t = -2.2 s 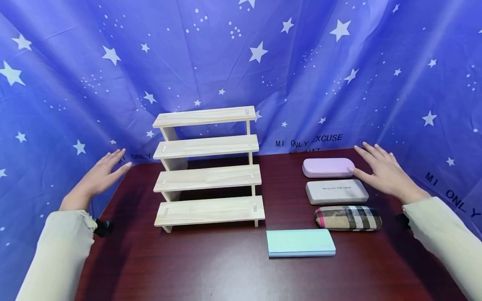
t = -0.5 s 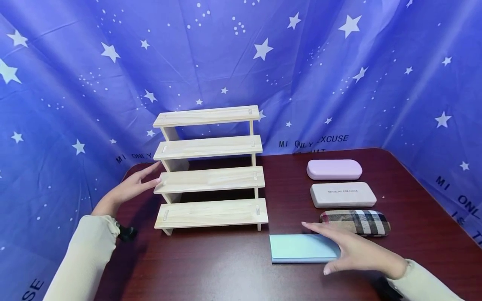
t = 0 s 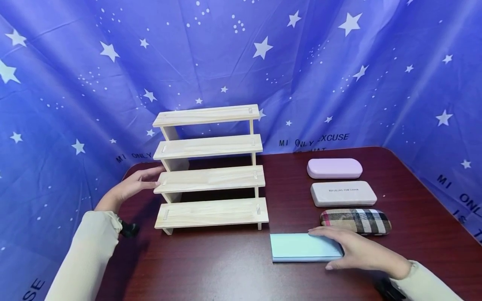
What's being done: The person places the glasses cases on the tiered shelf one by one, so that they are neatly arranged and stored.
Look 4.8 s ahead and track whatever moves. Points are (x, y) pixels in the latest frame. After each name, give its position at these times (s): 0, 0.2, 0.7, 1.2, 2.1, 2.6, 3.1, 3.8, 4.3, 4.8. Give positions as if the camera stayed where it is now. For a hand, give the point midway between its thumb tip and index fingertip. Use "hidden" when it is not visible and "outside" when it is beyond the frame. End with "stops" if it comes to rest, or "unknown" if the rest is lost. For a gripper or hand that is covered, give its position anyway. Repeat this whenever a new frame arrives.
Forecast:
wooden tiered shelf: (210, 167) (210, 167) (210, 167) (210, 168) (241, 164) (252, 163) stops
light blue glasses case: (306, 247) (306, 247) (306, 247) (308, 249) (309, 223) (294, 182) (284, 146) (267, 124) (255, 111) (252, 108)
left hand: (165, 176) (165, 177) (165, 178) (165, 178) (196, 174) (206, 172) stops
right hand: (322, 252) (322, 250) (323, 250) (325, 249) (328, 224) (314, 182) (304, 145) (286, 122) (274, 108) (270, 104)

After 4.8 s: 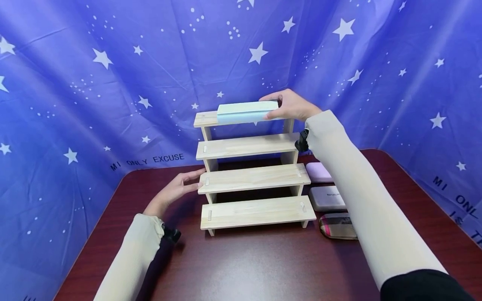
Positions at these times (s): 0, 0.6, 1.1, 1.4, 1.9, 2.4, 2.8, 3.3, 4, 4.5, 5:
right hand: (266, 109) (265, 105) (265, 102) (282, 99) (309, 131) (339, 171) (355, 194) (366, 214) (376, 220) (373, 225) (368, 226)

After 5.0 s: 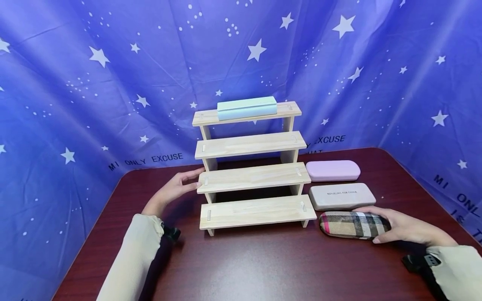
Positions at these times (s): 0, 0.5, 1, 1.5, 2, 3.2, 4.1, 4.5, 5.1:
plaid glasses case: (355, 225) (356, 224) (362, 215) (351, 194) (329, 174) (261, 150) (249, 138) stops
right hand: (370, 226) (372, 224) (379, 215) (368, 195) (345, 174) (274, 145) (262, 134) stops

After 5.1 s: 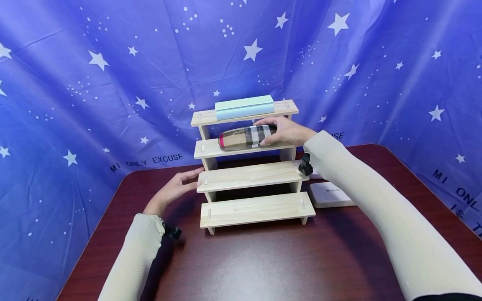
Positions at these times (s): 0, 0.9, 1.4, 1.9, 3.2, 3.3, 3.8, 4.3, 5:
gray glasses case with lettering: (335, 195) (335, 195) (335, 195) (335, 195) (335, 195) (335, 195) (337, 192) (338, 192) (349, 188)
right hand: (261, 133) (270, 131) (294, 134) (320, 161) (356, 186) (355, 187) (355, 191) (355, 193) (369, 189)

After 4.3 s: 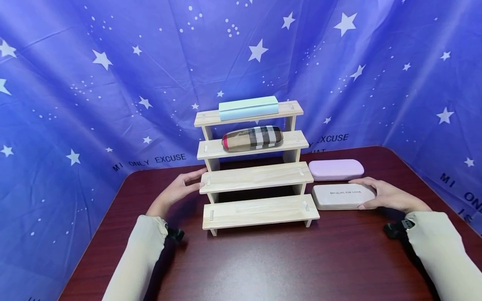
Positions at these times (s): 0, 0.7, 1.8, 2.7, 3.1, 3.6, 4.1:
gray glasses case with lettering: (345, 196) (358, 192) (340, 176) (299, 177) (286, 174) (271, 175) (259, 174)
right hand: (360, 195) (374, 192) (356, 175) (313, 175) (301, 172) (284, 172) (273, 172)

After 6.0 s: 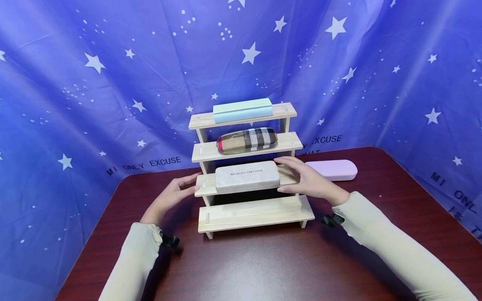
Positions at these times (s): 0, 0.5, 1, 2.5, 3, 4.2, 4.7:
lilac glasses case: (331, 170) (331, 170) (329, 169) (334, 172) (346, 167) (279, 191) (261, 206)
right hand: (281, 174) (320, 175) (335, 167) (347, 173) (361, 168) (314, 192) (287, 207)

